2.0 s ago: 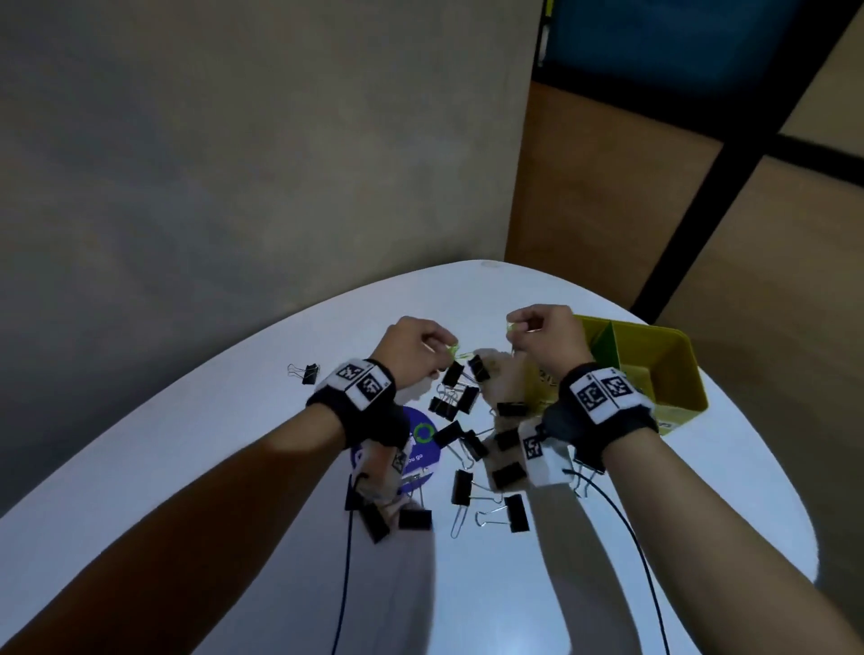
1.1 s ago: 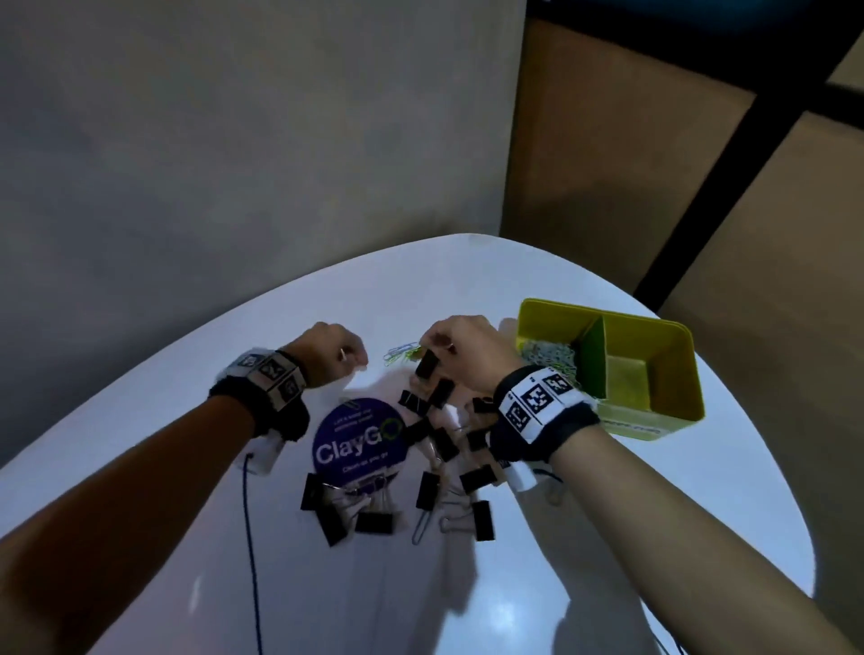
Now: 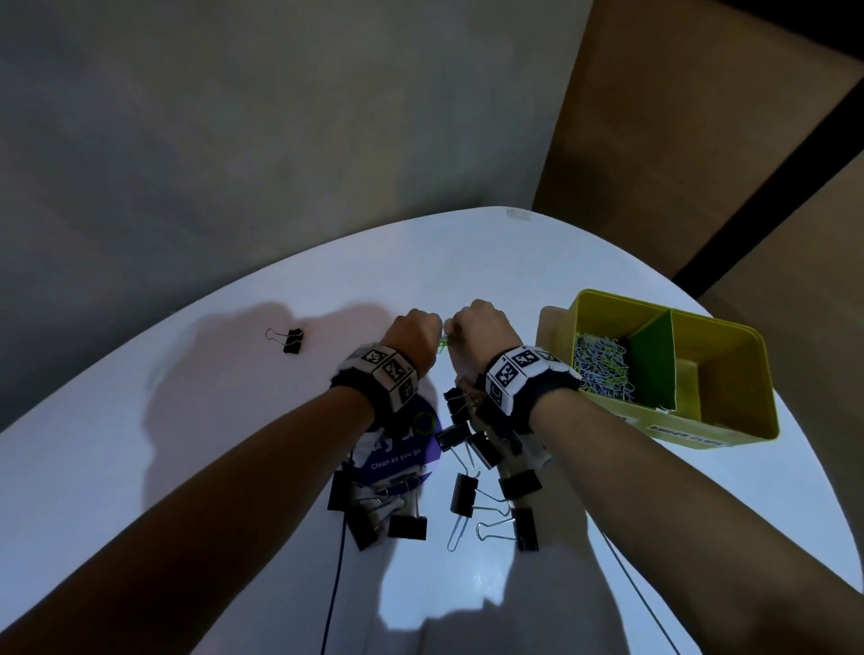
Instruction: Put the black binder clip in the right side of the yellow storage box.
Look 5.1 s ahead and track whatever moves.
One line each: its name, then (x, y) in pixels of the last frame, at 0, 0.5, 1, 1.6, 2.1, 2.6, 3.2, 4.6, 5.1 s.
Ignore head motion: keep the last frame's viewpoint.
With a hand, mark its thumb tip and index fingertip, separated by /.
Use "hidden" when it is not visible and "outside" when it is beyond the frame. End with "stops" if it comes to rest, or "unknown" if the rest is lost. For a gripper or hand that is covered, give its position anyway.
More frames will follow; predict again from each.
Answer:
bunch of coloured paper clips: (443, 340) (434, 345) (432, 332) (560, 321) (695, 349) hidden hidden hidden hidden
left hand: (428, 342)/(429, 340) (408, 346)/(403, 349) (408, 335)/(410, 337) (503, 325)/(497, 324) (640, 332)/(620, 323) (502, 363)/(523, 361) (423, 426)/(447, 398) (561, 450)/(558, 451) (639, 326)/(637, 317)
right hand: (462, 346)/(454, 349) (459, 345)/(460, 348) (453, 331)/(439, 327) (538, 306)/(528, 305) (656, 322)/(651, 330) (619, 379)/(602, 365) (517, 488)/(512, 442) outside unknown

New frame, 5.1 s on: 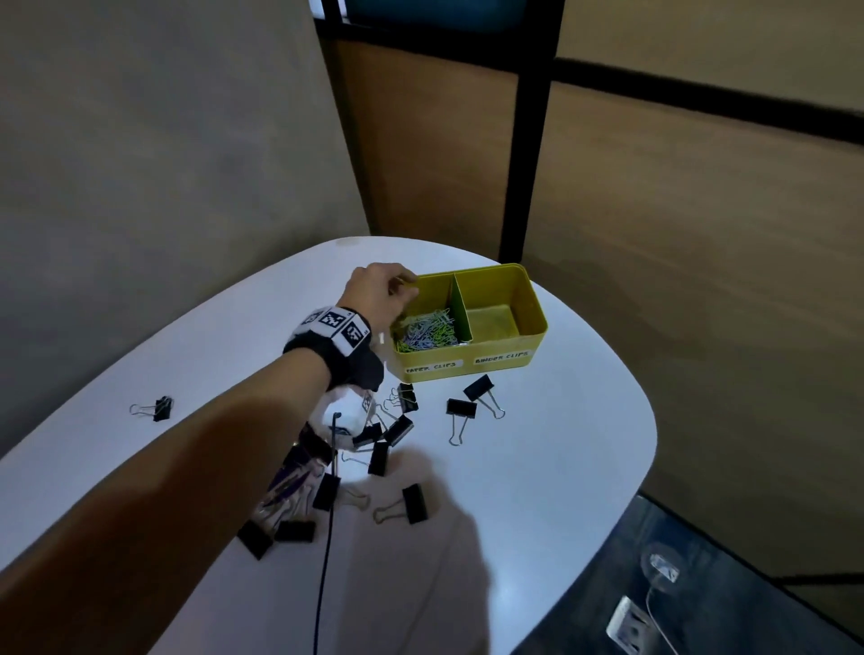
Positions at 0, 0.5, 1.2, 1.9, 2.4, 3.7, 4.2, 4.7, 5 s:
black binder clip: (398, 429) (398, 429) (398, 429) (416, 420) (429, 412) hidden hidden hidden hidden
black binder clip: hidden hidden (367, 385) (348, 397) stops
black binder clip: (460, 409) (460, 409) (456, 411) (452, 425) hidden hidden hidden hidden hidden
left hand: (414, 289)/(416, 283) (397, 399)/(394, 395) (350, 376)/(365, 373) (394, 458)/(401, 470) (423, 407)/(437, 398) (482, 268)/(508, 241) (382, 460)/(383, 423) (366, 472)/(371, 458) (300, 416)/(301, 413)

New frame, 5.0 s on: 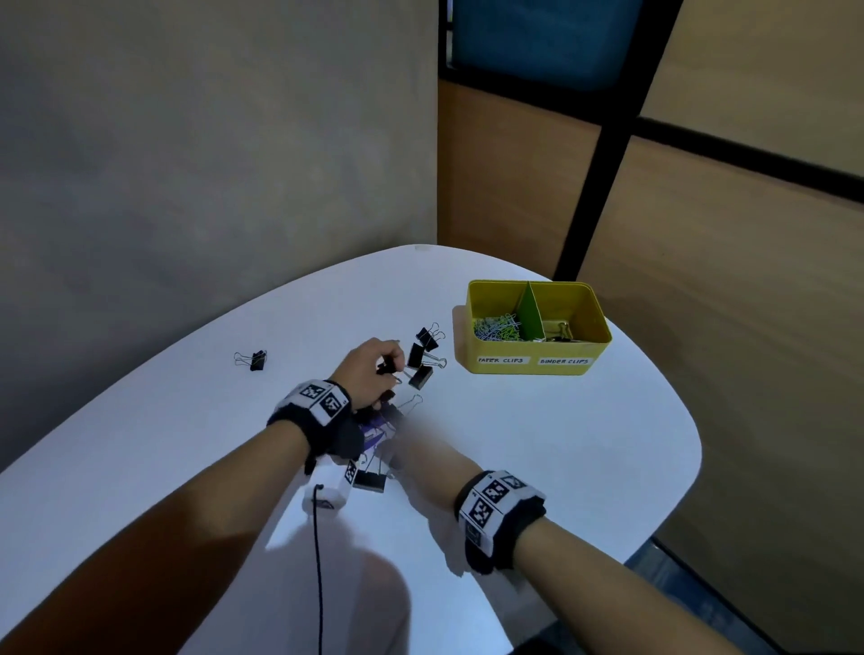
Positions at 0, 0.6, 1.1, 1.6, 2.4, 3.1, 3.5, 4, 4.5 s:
black binder clip: (421, 377) (421, 377) hidden hidden (417, 375) (424, 390) (459, 425) (470, 407) (572, 309)
black binder clip: (364, 386) (364, 386) (364, 386) (364, 386) (364, 386) (364, 386) (337, 345) (347, 351) (512, 273)
left hand: (391, 377)/(398, 372) (413, 367)/(416, 361) (566, 293)/(582, 277) (577, 297)/(595, 281) (395, 406)/(385, 381) (387, 414)/(387, 397) (365, 365)/(360, 351) (370, 363)/(369, 356) (532, 281)/(541, 277)
right hand: (406, 465)/(389, 453) (449, 467)/(442, 462) (593, 285)/(597, 282) (589, 303)/(576, 291) (425, 402)/(405, 378) (424, 395)/(409, 381) (445, 431)/(457, 423) (459, 409)/(464, 406) (571, 282)/(562, 289)

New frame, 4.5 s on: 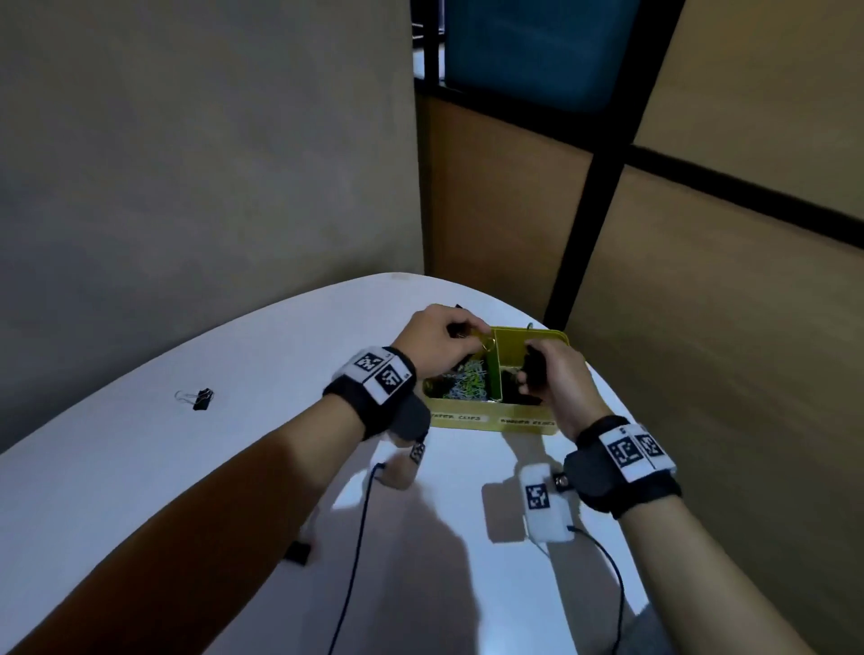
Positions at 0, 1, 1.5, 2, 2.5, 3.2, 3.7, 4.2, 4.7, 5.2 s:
black binder clip: (297, 552) (297, 552) (297, 552) (297, 552) (295, 551) (460, 388) hidden hidden hidden hidden
black binder clip: hidden hidden hidden (233, 518) (233, 525) (369, 382) hidden hidden hidden hidden
black binder clip: (385, 383) (385, 383) (381, 378) (335, 441) (310, 511) hidden hidden hidden hidden hidden
black binder clip: (369, 402) (369, 402) (349, 406) (233, 429) hidden hidden hidden hidden hidden hidden
left hand: (480, 339)/(491, 334) (352, 362)/(372, 363) (356, 418)/(353, 404) (229, 434)/(248, 425) (221, 551)/(254, 507) (370, 401)/(394, 382) (527, 360)/(527, 338) (546, 385)/(547, 336) (449, 383)/(456, 364) (219, 408)/(235, 380)
right hand: (529, 340)/(519, 346) (422, 358)/(407, 324) (377, 409)/(379, 387) (330, 455)/(329, 444) (286, 585)/(286, 550) (459, 367)/(443, 386) (546, 338)/(539, 349) (550, 350)/(538, 335) (478, 361)/(482, 333) (243, 536)/(222, 492)

